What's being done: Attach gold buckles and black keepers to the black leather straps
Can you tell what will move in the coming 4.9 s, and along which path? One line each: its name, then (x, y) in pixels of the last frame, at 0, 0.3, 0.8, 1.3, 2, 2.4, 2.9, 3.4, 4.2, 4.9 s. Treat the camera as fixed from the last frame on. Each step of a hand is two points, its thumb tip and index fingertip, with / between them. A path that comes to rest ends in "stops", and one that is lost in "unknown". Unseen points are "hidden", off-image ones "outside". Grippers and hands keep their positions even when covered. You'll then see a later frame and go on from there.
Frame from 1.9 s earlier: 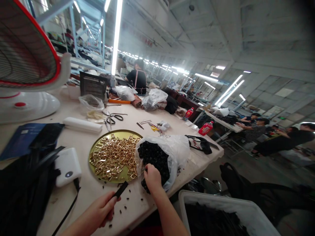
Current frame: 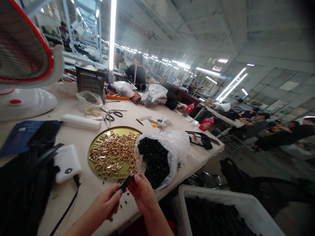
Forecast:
black leather strap: (124, 186) (122, 190) (120, 193) (114, 183) (109, 181) (110, 184) (110, 188) (109, 191) (110, 190) (117, 181)
black keeper loop: (132, 178) (130, 181) (124, 190) hidden hidden hidden hidden hidden hidden hidden
gold buckle: hidden hidden hidden hidden (119, 181) (119, 181) (120, 183) (118, 190) stops
left hand: (125, 188)/(126, 192) (123, 193)/(125, 196) (123, 195)/(123, 199) (115, 185)/(112, 193) (118, 181)/(115, 184) (119, 184)/(117, 187) (118, 186)/(117, 190) (120, 192)/(118, 196) (120, 191)/(118, 192) (122, 185)/(121, 192)
right hand: (136, 176)/(138, 177) (134, 179)/(134, 177) (126, 191)/(126, 192) (132, 164)/(130, 162) (117, 186)/(118, 184) (122, 180)/(119, 182) (122, 183)/(119, 185) (121, 189)/(119, 190) (121, 185)/(118, 186) (120, 192)/(119, 186)

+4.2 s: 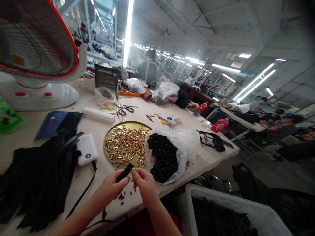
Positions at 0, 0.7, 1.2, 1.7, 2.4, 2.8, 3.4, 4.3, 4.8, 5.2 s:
black leather strap: (123, 175) (129, 169) (132, 175) (128, 171) (127, 174) (128, 173) (128, 175) (131, 180) stops
gold buckle: (130, 176) (130, 176) (139, 173) (134, 173) (135, 177) (134, 176) (135, 174) (138, 178) (138, 179) (134, 180)
left hand: (132, 177)/(130, 178) (134, 173)/(132, 178) (134, 177)/(131, 184) (134, 172)/(130, 178) (135, 173)/(134, 180) (135, 174)/(134, 180) (137, 176)/(134, 180) (137, 184)/(135, 190) stops
right hand: (133, 172)/(129, 173) (131, 179)/(130, 174) (143, 170)/(142, 171) (136, 178)/(136, 176) (133, 181)/(133, 176) (134, 180)/(134, 178) (136, 178)/(134, 178) (141, 175)/(140, 173) (141, 174)/(138, 178) (137, 178)/(135, 180)

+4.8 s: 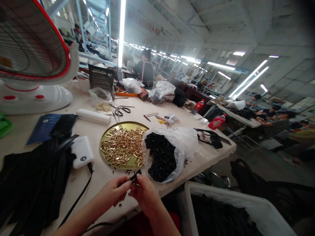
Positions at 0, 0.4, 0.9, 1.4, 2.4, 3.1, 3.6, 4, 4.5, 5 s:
black leather strap: (131, 180) (131, 180) (129, 184) (126, 186) hidden hidden hidden hidden (135, 177) (129, 179)
gold buckle: (135, 180) (131, 180) (133, 184) (129, 186) hidden hidden hidden hidden hidden hidden
black keeper loop: hidden hidden hidden hidden hidden hidden hidden hidden (151, 166) (139, 173)
left hand: (135, 182)/(131, 190) (135, 184)/(131, 192) (133, 186)/(132, 194) (131, 187)/(128, 196) unknown
right hand: (138, 174)/(135, 178) (134, 179)/(132, 181) (137, 177)/(134, 183) (131, 183)/(130, 183) unknown

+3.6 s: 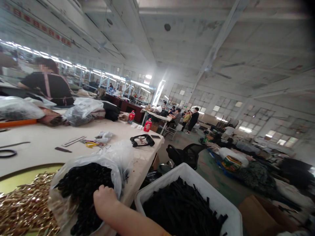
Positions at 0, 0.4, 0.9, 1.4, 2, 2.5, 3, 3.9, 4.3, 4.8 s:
black keeper loop: hidden hidden (61, 234) outside outside outside outside outside outside outside
right hand: (96, 203)/(96, 198) (104, 191)/(97, 189) (62, 232)/(65, 227) outside outside outside unknown

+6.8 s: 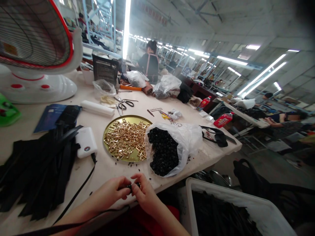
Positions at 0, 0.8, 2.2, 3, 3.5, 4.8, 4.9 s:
black leather strap: hidden hidden (110, 165) (124, 176) (125, 175) (131, 180) (131, 182)
bunch of black leather straps: hidden hidden (110, 163) (122, 168) stops
left hand: (129, 192)/(131, 195) (124, 185)/(121, 190) (111, 164)/(110, 166) (123, 178)/(124, 179) (124, 179)/(126, 179) (132, 183)/(131, 189) (132, 182)/(133, 189)
right hand: (134, 186)/(131, 180) (126, 185)/(130, 187) (132, 172)/(131, 169) (158, 160)/(157, 157) (160, 158)/(158, 156) (145, 176)/(143, 168) (147, 173)/(143, 168)

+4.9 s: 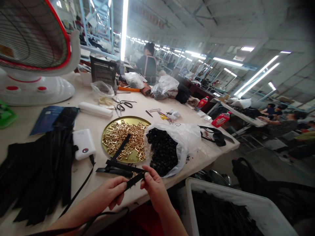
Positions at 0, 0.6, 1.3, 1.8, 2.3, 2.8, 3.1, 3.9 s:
black leather strap: (130, 183) (130, 182) (131, 184) (130, 183) (125, 183) (116, 175) (112, 174) (112, 185)
black keeper loop: (143, 174) (140, 177) (134, 184) (133, 182) (132, 180) hidden hidden hidden
gold buckle: hidden hidden hidden hidden hidden hidden (141, 157) (126, 185)
left hand: (131, 183)/(132, 190) (130, 183)/(132, 187) (131, 185)/(133, 189) (130, 184)/(129, 193) (128, 184)/(127, 192) (119, 178)/(121, 171) (120, 176)/(122, 171) (130, 175)/(127, 179)
right hand: (146, 173)/(143, 168) (144, 174)/(137, 176) (136, 182)/(133, 181) (136, 180)/(130, 179) (136, 177)/(131, 174) (143, 160)/(140, 163) (142, 159)/(141, 161) (126, 189)/(124, 188)

